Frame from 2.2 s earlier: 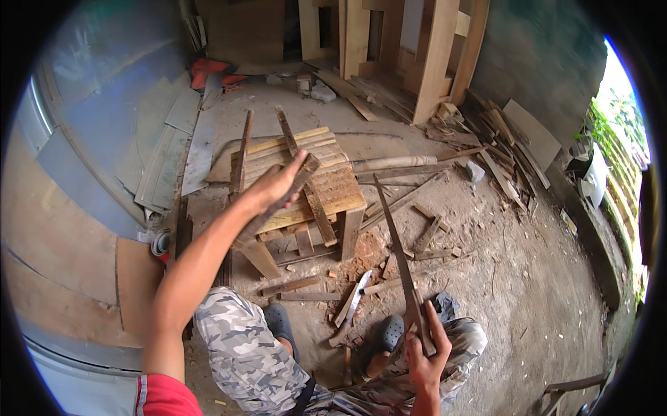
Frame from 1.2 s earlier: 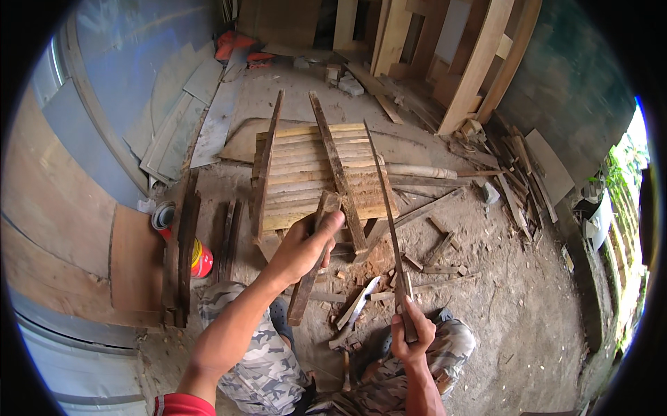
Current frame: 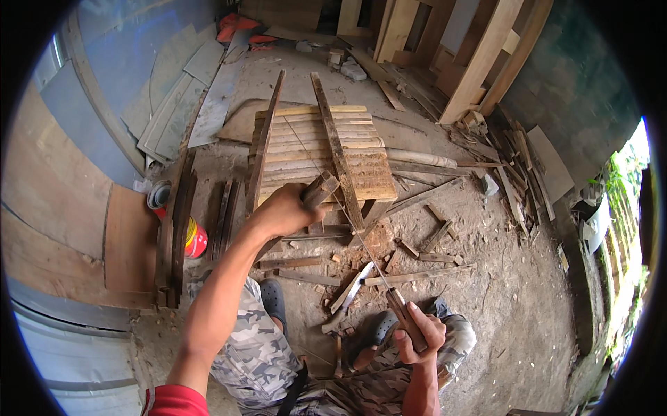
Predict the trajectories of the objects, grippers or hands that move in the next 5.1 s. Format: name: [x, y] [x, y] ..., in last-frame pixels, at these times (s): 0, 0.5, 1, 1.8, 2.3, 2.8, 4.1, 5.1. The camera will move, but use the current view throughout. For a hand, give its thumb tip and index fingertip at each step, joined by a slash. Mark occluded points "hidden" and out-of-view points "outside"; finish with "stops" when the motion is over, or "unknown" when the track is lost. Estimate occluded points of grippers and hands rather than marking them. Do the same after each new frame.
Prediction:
short wooden stick: [293, 218] [293, 204] [294, 202] [290, 184] [288, 186] [286, 183] [329, 223] [297, 259]
hand saw with wooden handle: [360, 237] [358, 232] [359, 238] [360, 221] [355, 209] [366, 243] [386, 291] [377, 295]
left hand: [318, 214]/[309, 208] [318, 211]/[304, 206] [312, 211]/[295, 203] [321, 187]/[314, 187] [318, 183]/[314, 188] [317, 185]/[315, 187] [342, 209]/[316, 200] [296, 219]/[312, 234]
right hand: [399, 330]/[409, 303] [401, 330]/[412, 303] [392, 326]/[402, 295] [370, 293]/[385, 267] [357, 255]/[374, 228] [375, 305]/[389, 276] [360, 311]/[374, 297] [332, 322]/[338, 324]

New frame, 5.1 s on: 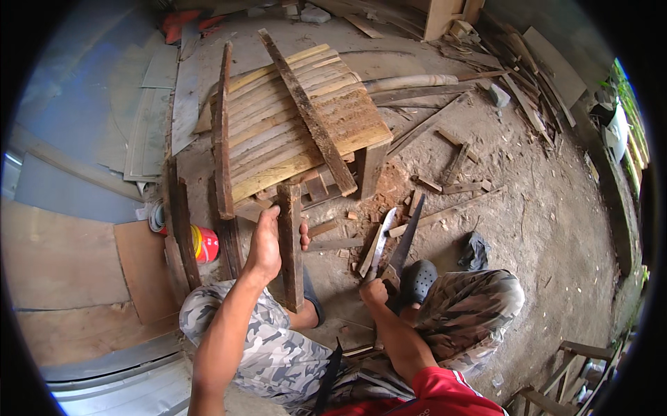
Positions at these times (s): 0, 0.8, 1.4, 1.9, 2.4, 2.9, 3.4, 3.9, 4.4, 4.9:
short wooden stick: [291, 248] [285, 227] [279, 246] [296, 232] [315, 263] [319, 266] [324, 258] stops
machete with dark handle: [380, 243] [381, 243] [379, 247] [393, 246] [374, 248] [330, 258] [326, 247] stops
left hand: [274, 203]/[300, 212] [284, 195]/[278, 189] [257, 190]/[282, 196] [273, 182]/[299, 192] [314, 257]/[321, 253] [321, 261]/[319, 255] [317, 246]/[318, 243] stops
right hand: [366, 283]/[373, 283] [363, 276]/[375, 275] [359, 271]/[379, 272] [381, 270]/[383, 270] [371, 285]/[374, 286] [340, 296]/[344, 275] [336, 289]/[338, 267] stops

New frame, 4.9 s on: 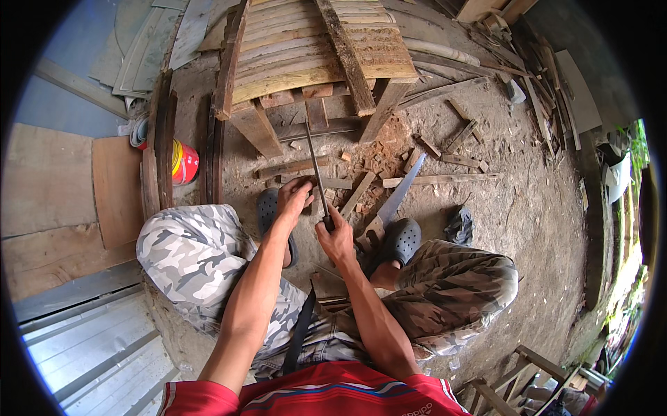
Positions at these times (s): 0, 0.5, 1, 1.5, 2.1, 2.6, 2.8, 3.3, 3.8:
short wooden stick: [312, 194] [312, 194] [311, 195] [312, 197] [318, 209] [316, 206] [317, 211] [320, 206] [318, 214]
machete with dark handle: [318, 177] [318, 177] [315, 176] [316, 177] [314, 194] [314, 192] [317, 197] [317, 194] [315, 200]
left hand: [309, 182]/[311, 177] [308, 182]/[310, 178] [307, 184]/[309, 179] [305, 181]/[308, 182] [315, 193]/[318, 200] [317, 192]/[312, 198] [318, 194]/[315, 203] [320, 189]/[319, 200] [318, 197]/[316, 208]
right hand: [321, 225]/[327, 200] [321, 225]/[326, 202] [320, 225]/[325, 202] [320, 227]/[327, 203] [324, 244]/[327, 215] [326, 244]/[328, 218] [327, 246]/[330, 221] [327, 246]/[330, 220] [323, 250]/[327, 223]

